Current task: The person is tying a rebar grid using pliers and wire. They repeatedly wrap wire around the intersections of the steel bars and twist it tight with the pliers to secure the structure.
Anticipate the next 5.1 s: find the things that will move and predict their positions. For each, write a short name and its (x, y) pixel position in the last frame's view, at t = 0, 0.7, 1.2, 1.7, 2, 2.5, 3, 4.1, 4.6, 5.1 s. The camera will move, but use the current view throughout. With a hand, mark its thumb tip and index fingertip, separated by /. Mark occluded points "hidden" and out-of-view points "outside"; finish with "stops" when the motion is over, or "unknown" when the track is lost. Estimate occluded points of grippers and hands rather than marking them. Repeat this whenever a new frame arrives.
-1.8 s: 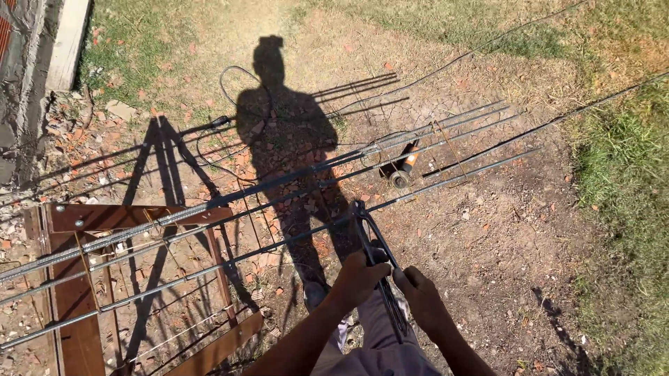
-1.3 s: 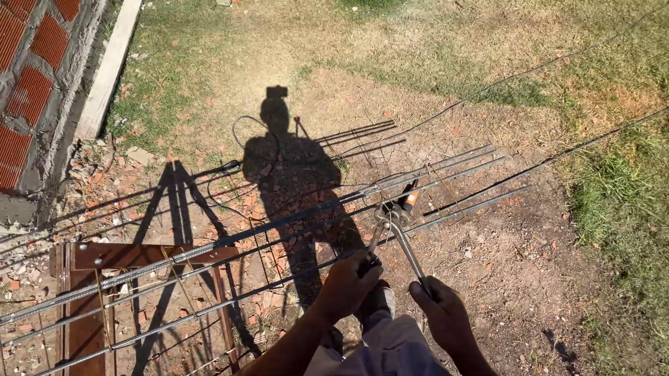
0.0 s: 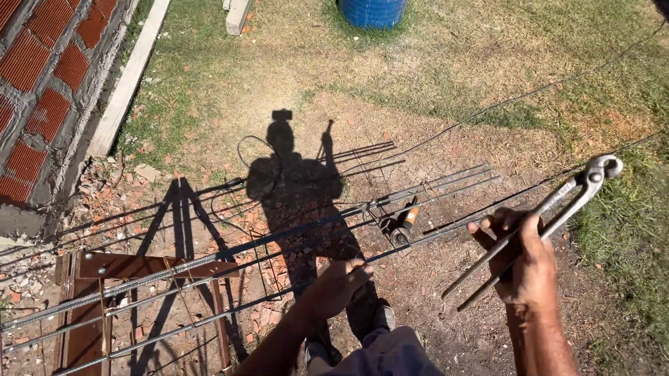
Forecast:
long steel pliers: (544, 221) (433, 251) (435, 292) (464, 282) (465, 290) (485, 314) (511, 309) (518, 231) (517, 269) (504, 246)
thin tie wire: (372, 259) (383, 254) (389, 307) (384, 297) (388, 300) (392, 320) (430, 318) (477, 274) (470, 335) (480, 289)
left hand: (372, 270)/(364, 289) (363, 272)/(341, 301) (358, 310)/(329, 326) (356, 335)/(338, 324) (341, 321)/(320, 326) (319, 303)/(307, 313) (363, 343)/(375, 328) (448, 333)/(445, 345) outside (475, 323)/(475, 322)
right hand: (529, 216)/(506, 223) (412, 261)/(412, 271) (415, 303)/(423, 310) (445, 286)/(439, 287) (446, 291)/(445, 296) (467, 321)/(464, 306) (488, 300)/(485, 299) (502, 235)/(507, 235) (502, 282)/(514, 281) (488, 256)/(500, 259)

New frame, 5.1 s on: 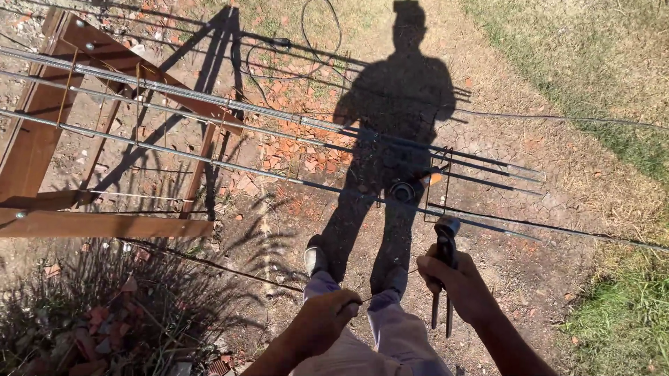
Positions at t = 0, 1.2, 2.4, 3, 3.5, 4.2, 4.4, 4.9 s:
long steel pliers: (445, 263) (381, 208) (375, 205) (379, 193) (380, 193) (368, 207) (374, 203) (382, 202)
thin tie wire: (387, 284) (355, 201) (359, 196) (359, 193) (360, 193) (356, 195) (360, 195) (362, 195)
left hand: (354, 308)/(358, 307) (340, 212)/(347, 196) (358, 198)/(359, 193) (358, 197)/(360, 194) (359, 199)/(360, 194) (362, 197)/(359, 188) (361, 194)/(357, 191) (360, 196)/(356, 200)
right hand: (421, 261)/(430, 273) (366, 200)/(368, 197) (361, 192)/(362, 189) (368, 174)/(366, 172) (369, 181)/(366, 182) (364, 210)/(373, 208) (370, 207)/(378, 203) (368, 194)/(367, 195)

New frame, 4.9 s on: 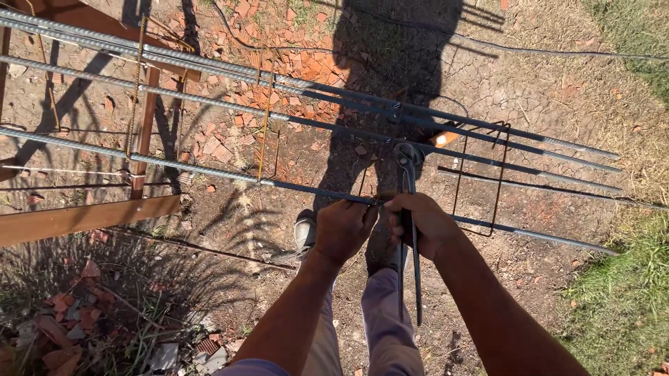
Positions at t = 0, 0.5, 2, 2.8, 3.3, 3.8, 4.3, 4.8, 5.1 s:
long steel pliers: (408, 217) (402, 218) (396, 219) (382, 217) (391, 204) (428, 242) (382, 311) (370, 307) (362, 295)
thin tie wire: (376, 204) (376, 204) (364, 211) (364, 210) (369, 212) (383, 216) (376, 226) (367, 224) (365, 222)
left hand: (374, 205)/(367, 210) (374, 205)/(368, 210) (371, 209)/(366, 215) (372, 227)/(363, 230) (376, 220)/(376, 224) (365, 223)/(372, 220) (360, 222)/(373, 222) (357, 221)/(359, 227) (356, 223)/(353, 233)
right hand: (386, 205)/(384, 204) (386, 195)/(389, 199) (368, 207)/(376, 209) (364, 200)/(374, 204) (373, 199)/(380, 203) (401, 212)/(405, 207) (381, 346)/(373, 320) (368, 345)/(360, 317) (358, 331)/(353, 302)

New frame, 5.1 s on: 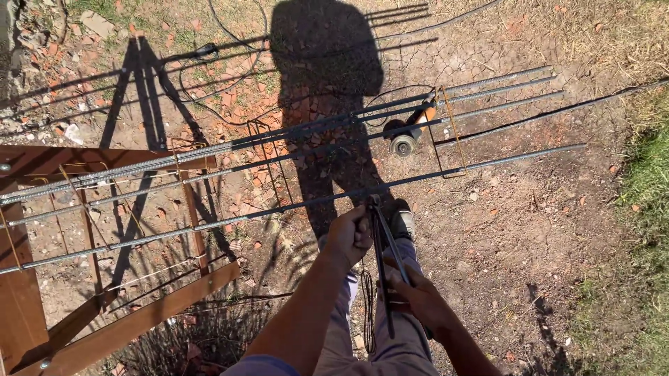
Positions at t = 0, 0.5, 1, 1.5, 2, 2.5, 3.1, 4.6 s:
long steel pliers: (385, 254) (379, 253) (379, 241) (377, 255) (375, 237) (371, 252) (376, 240) outside
thin tie wire: (368, 204) (366, 204) (366, 206) (367, 207) (365, 213) (363, 218) (370, 215) (398, 259)
left hand: (363, 208)/(362, 215) (363, 211)/(364, 215) (389, 210)/(375, 220) (384, 209)/(382, 226) (402, 238)/(384, 240) (385, 233)/(381, 243) (399, 244)/(385, 245) (406, 258)/(395, 278)
right hand: (390, 278)/(382, 262) (381, 270)/(371, 281) (368, 287)/(376, 276) (370, 302)/(366, 302) (381, 299)/(383, 291) (357, 302)/(371, 309) (368, 299)/(378, 290) (554, 344)/(574, 314)

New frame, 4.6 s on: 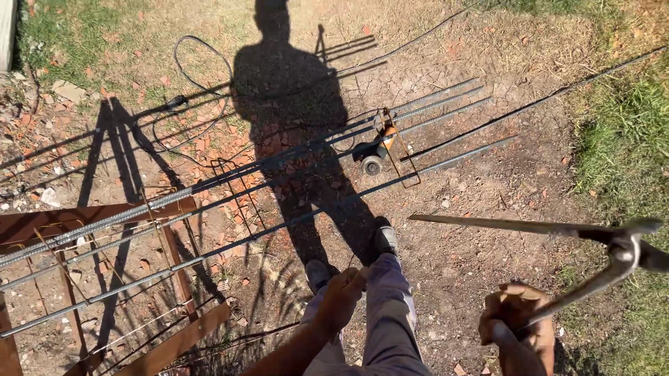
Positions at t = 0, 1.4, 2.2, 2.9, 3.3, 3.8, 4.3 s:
long steel pliers: (570, 251) (485, 219) (429, 171) (426, 171) (427, 175) (431, 178) (430, 180)
thin tie wire: (362, 269) (436, 235) (379, 224) (393, 194) (394, 186) (400, 176) (404, 176)
left hand: (368, 267)/(361, 288) (421, 254)/(420, 267) (387, 231)/(385, 225) (395, 210)/(392, 198) (397, 199)/(393, 185) (397, 181)/(395, 164) (403, 184)/(400, 168)
right hand: (492, 321)/(505, 292) (462, 198)/(464, 205) (423, 177)/(414, 160) (411, 176)/(407, 164) (408, 176)/(405, 167) (409, 178)/(407, 170) (408, 177)/(408, 171)

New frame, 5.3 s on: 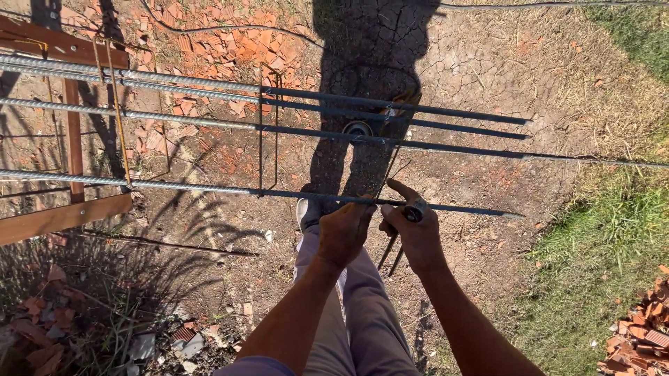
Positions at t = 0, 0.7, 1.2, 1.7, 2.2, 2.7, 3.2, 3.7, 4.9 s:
long steel pliers: (403, 230) (396, 229) (419, 230) (405, 242) (397, 238) (402, 234) (398, 242) (398, 229) (392, 230)
thin tie wire: (376, 204) (370, 210) (376, 208) (377, 201) (378, 201) (379, 201) (373, 207) (366, 210) (368, 214)
rectangular steel stirrup: (395, 151) (387, 151) (389, 151) (393, 149) (393, 149) (394, 148) (390, 153) (386, 155) (381, 161)
left hand: (373, 206)/(375, 198) (369, 208)/(368, 202) (373, 207)/(365, 202) (374, 204)/(368, 206) (374, 205)/(369, 208) (375, 201)/(369, 208) (372, 207)/(364, 216) (372, 218)/(367, 211) (366, 223)/(370, 223)
right hand: (383, 205)/(388, 184) (372, 221)/(382, 220) (395, 226)/(406, 212) (385, 198)/(382, 201) (390, 195)/(383, 189) (396, 197)/(385, 194) (377, 204)/(378, 200) (367, 204)/(377, 206) (363, 205)/(372, 209)

